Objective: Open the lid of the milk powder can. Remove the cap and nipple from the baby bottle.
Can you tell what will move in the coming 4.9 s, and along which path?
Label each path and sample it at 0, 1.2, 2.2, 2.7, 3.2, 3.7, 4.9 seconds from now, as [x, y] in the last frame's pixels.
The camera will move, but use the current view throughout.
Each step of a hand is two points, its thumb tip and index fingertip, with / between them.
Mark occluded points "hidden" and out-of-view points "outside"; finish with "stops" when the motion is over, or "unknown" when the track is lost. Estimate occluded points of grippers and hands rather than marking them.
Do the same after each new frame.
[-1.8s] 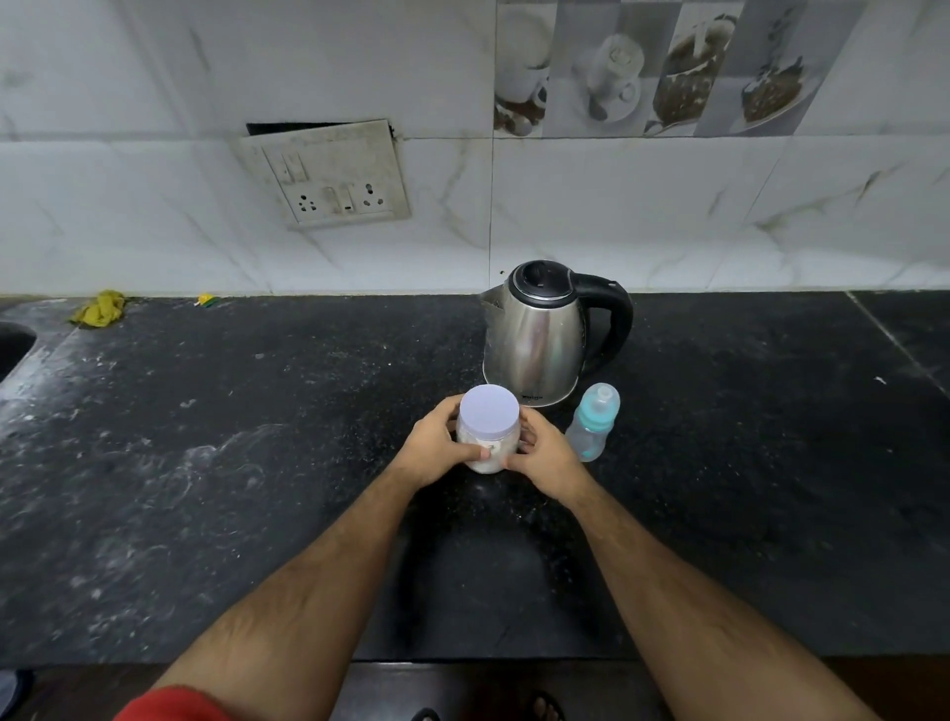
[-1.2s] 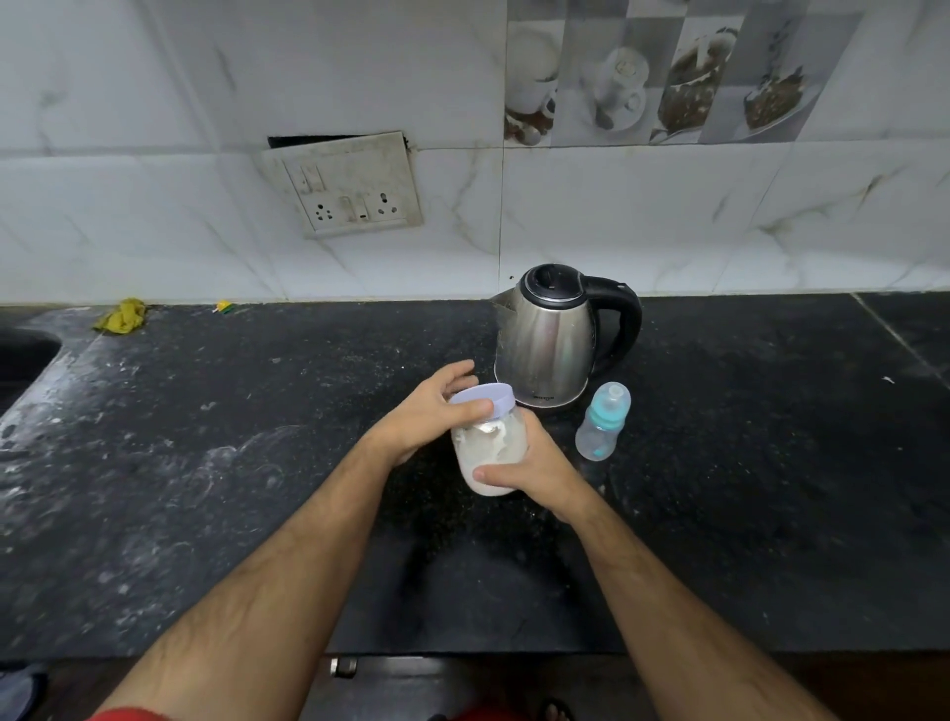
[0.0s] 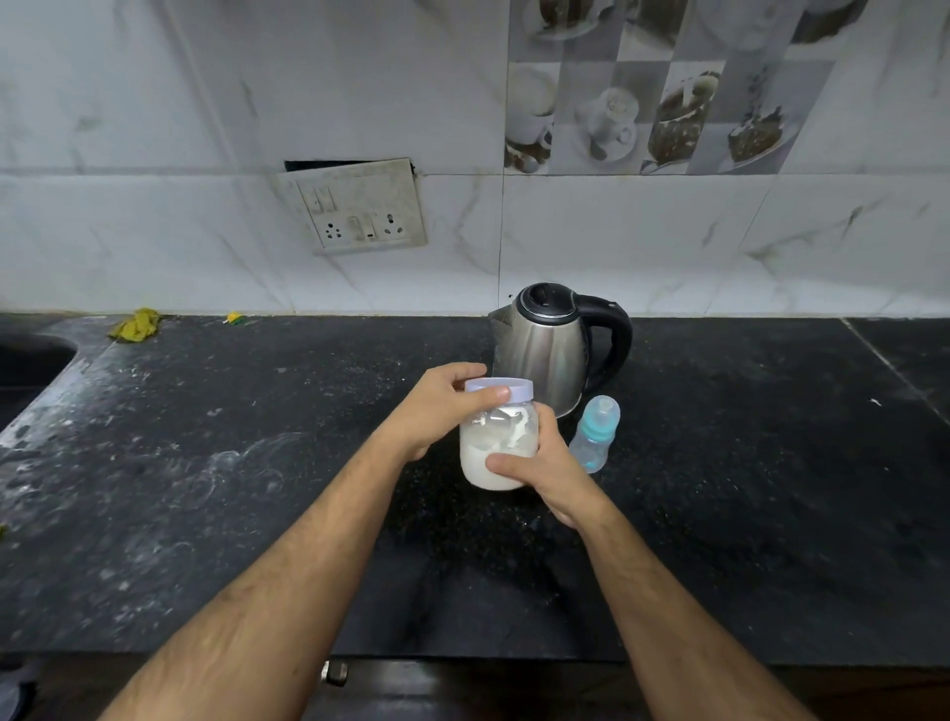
clear jar of milk powder: [499, 444] [498, 447] [489, 452] [477, 443] [459, 437] stops
round lavender lid: [499, 389] [492, 391] [413, 441] [400, 443] stops
left hand: [509, 398]/[484, 372] [511, 414]/[501, 368] [397, 407]/[398, 439] [377, 419]/[377, 432] [428, 437]/[442, 424] [430, 445]/[438, 423] [601, 455]/[584, 414]
right hand: [483, 469]/[506, 414] [486, 472]/[507, 410] [470, 485]/[502, 431] [456, 474]/[492, 426] [478, 485]/[478, 434] [502, 497]/[493, 453] [579, 461]/[596, 428]

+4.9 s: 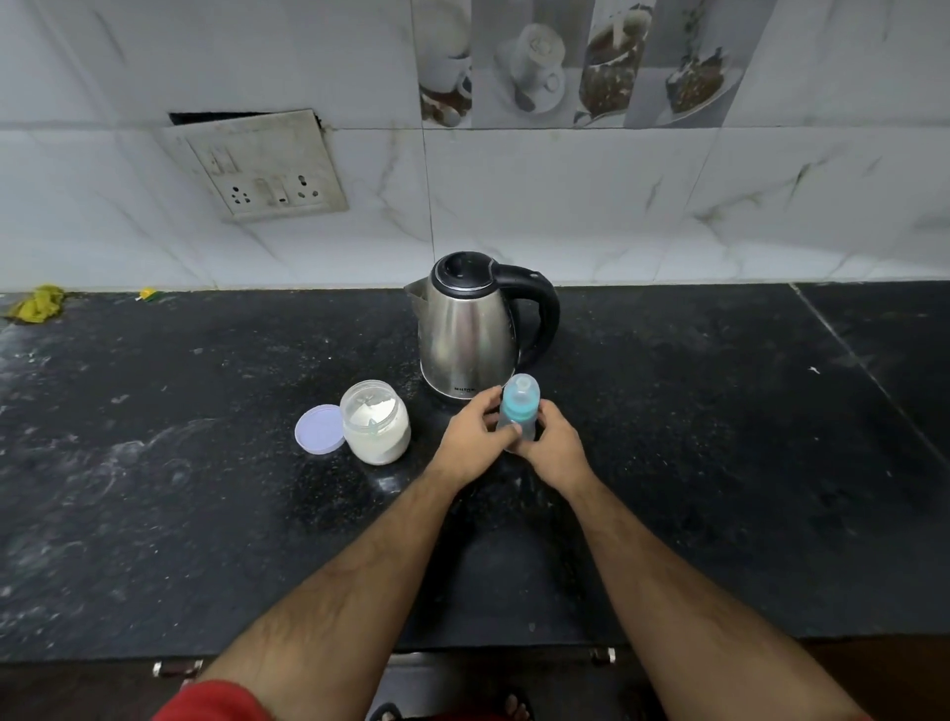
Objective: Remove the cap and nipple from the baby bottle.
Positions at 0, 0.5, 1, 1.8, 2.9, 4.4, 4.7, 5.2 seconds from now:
clear baby bottle: [517, 433] [523, 464] [535, 463] [614, 457] [589, 443] [535, 438] [526, 450] [523, 455]
clear dome bottle cap: [521, 389] [521, 404] [533, 390] [551, 390] [555, 419] stops
bottle nipple with teal ring: [520, 404] [522, 422] [537, 415] [631, 413] [600, 391] [532, 385] [519, 395] [518, 401]
left hand: [519, 436]/[506, 393] [529, 435]/[520, 398] [543, 402]/[537, 392] [563, 404]/[555, 378] [578, 392]/[584, 382] [528, 400]/[537, 396] [548, 411]/[534, 365] [538, 414]/[533, 380]
right hand: [502, 442]/[523, 406] [507, 463]/[517, 435] [517, 454]/[529, 430] [600, 443]/[627, 428] [575, 430]/[592, 407] [514, 434]/[532, 413] [503, 446]/[516, 415] [503, 457]/[517, 433]

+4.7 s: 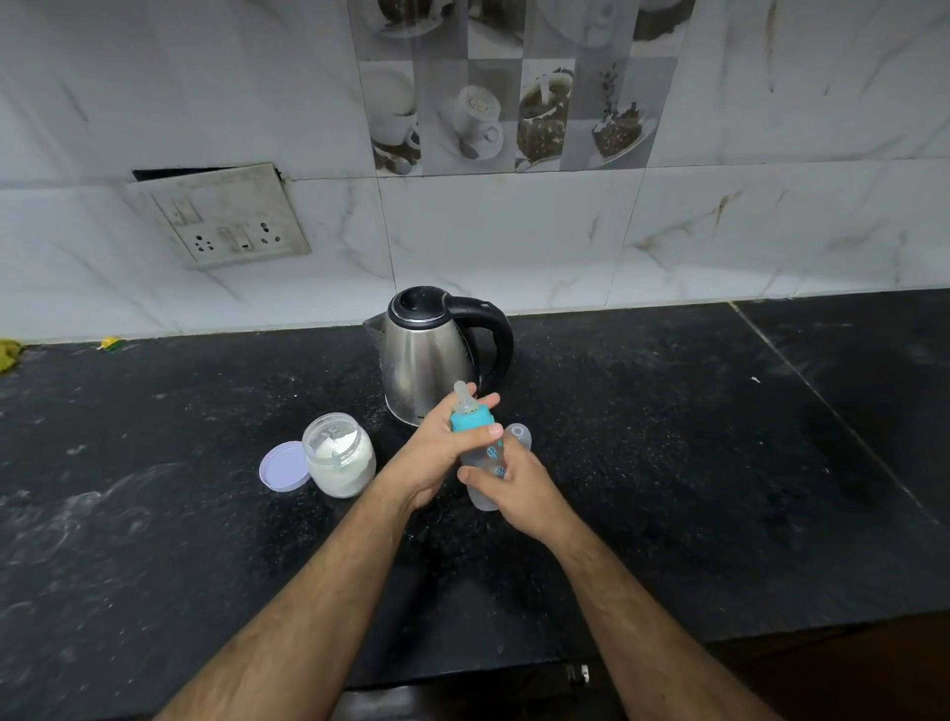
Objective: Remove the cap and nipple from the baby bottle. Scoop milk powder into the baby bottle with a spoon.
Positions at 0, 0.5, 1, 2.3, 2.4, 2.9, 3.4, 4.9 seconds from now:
clear baby bottle: [484, 470] [482, 475] [486, 471] [537, 460] [535, 462] [475, 479] [423, 489] [409, 495]
bottle nipple with teal ring: [471, 416] [469, 422] [474, 421] [477, 449] stops
left hand: [499, 429]/[485, 388] [488, 432]/[485, 402] [476, 433]/[484, 422] [485, 469]/[470, 433] [484, 471]/[462, 428] [422, 498]/[427, 481] [405, 520]/[413, 494] [338, 492]/[299, 444]
right hand: [459, 466]/[472, 436] [460, 478]/[474, 454] [464, 475]/[478, 450] [513, 478]/[534, 445] [512, 480]/[534, 446] [456, 506]/[471, 465] [413, 516]/[423, 481] [334, 445]/[340, 442]

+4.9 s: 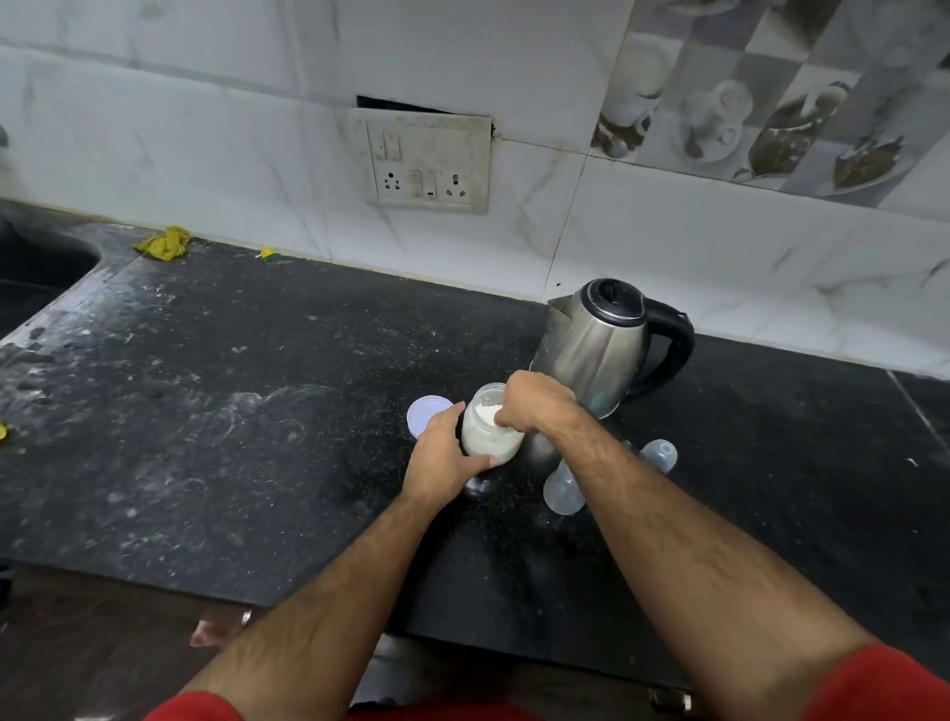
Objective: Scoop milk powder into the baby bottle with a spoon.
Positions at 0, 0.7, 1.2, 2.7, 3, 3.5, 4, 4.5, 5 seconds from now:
small mint green scoop: hidden [509, 405] [513, 412] [520, 414] [516, 418] [574, 420] [604, 466] [601, 472] [599, 477]
left hand: [498, 463]/[460, 404] [517, 456]/[490, 401] [519, 451]/[492, 397] [519, 453]/[502, 407] [518, 454]/[501, 403] [498, 466]/[457, 424] [583, 511]/[557, 448] [592, 503]/[571, 454] [591, 504]/[573, 459]
right hand: [505, 417]/[511, 415] [543, 408]/[532, 416] [542, 418]/[535, 427] [553, 421]/[554, 432] [551, 427]/[550, 440] [614, 444]/[607, 452] [644, 485]/[637, 494] [629, 502]/[633, 504] [630, 505]/[632, 515]

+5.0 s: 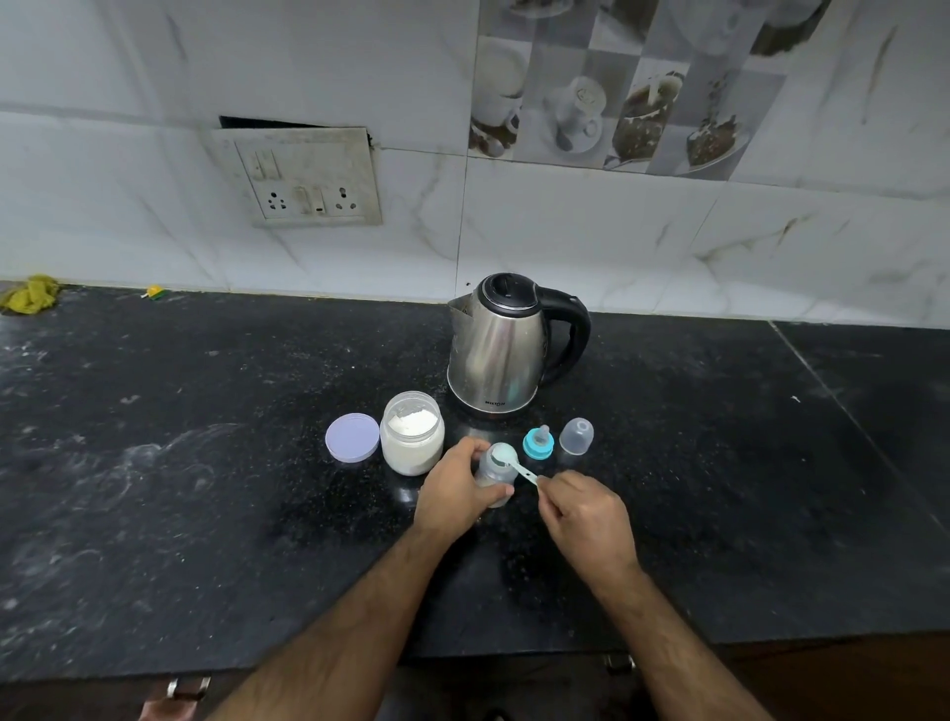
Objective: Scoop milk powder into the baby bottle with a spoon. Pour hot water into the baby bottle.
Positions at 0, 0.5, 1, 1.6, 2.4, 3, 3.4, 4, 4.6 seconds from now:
small mint green scoop: [518, 465] [523, 452] [451, 411] [414, 412] [424, 419] stops
steel kettle with black handle: [499, 345] [499, 345] [499, 345] [499, 345] [499, 345] [499, 345] [499, 345] [503, 343] [565, 328]
left hand: [513, 492]/[492, 453] [500, 501]/[476, 451] [394, 467]/[380, 458] [402, 457]/[379, 423] [458, 505]/[442, 474] [529, 504]/[480, 447] [530, 497]/[501, 457] [517, 491]/[497, 464] [521, 494]/[501, 462]
right hand: [546, 486]/[550, 496] [552, 478]/[546, 477] [484, 418]/[477, 429] [421, 411]/[419, 408] [526, 443]/[525, 448] [569, 365]/[602, 327] [554, 340]/[558, 325] [558, 330]/[558, 324] [643, 318]/[649, 313]

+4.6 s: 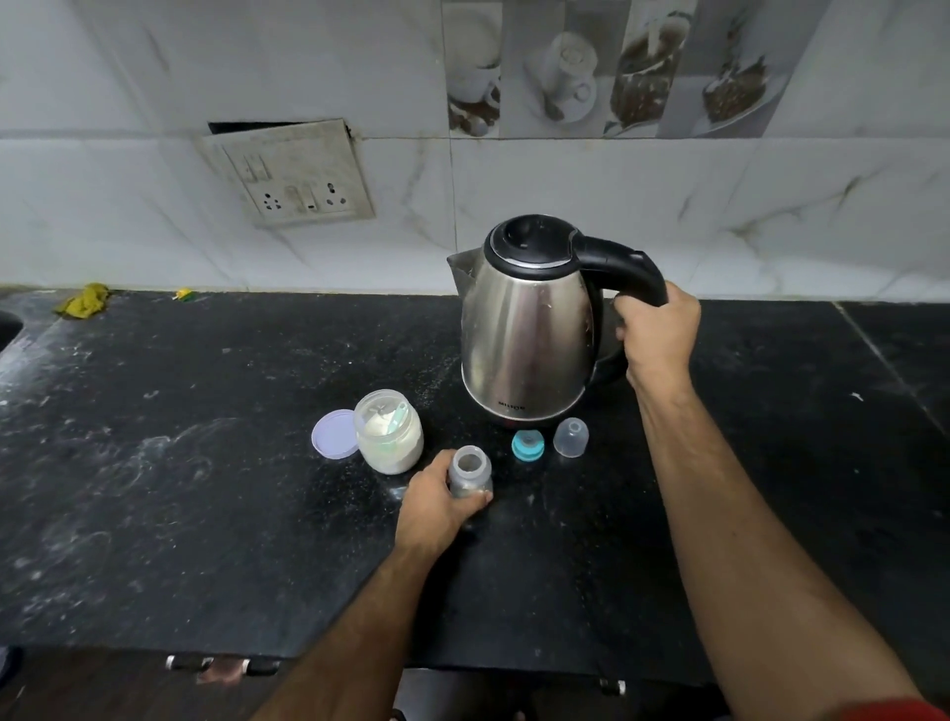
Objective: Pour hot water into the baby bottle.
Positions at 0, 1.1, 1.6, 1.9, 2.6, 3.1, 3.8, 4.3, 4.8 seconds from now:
steel kettle with black handle: [528, 323] [572, 521] [571, 510] [575, 505] [571, 503] [569, 504] [571, 504] [574, 501] [577, 498]
left hand: [492, 499]/[475, 464] [465, 507]/[458, 467] stops
right hand: [619, 308]/[623, 302] [677, 505]/[684, 510] [666, 481]/[678, 487] [668, 471]/[679, 480] [660, 458]/[678, 478] [662, 460]/[677, 482] [661, 458]/[666, 465] [661, 455]/[674, 461] [665, 453]/[676, 461]

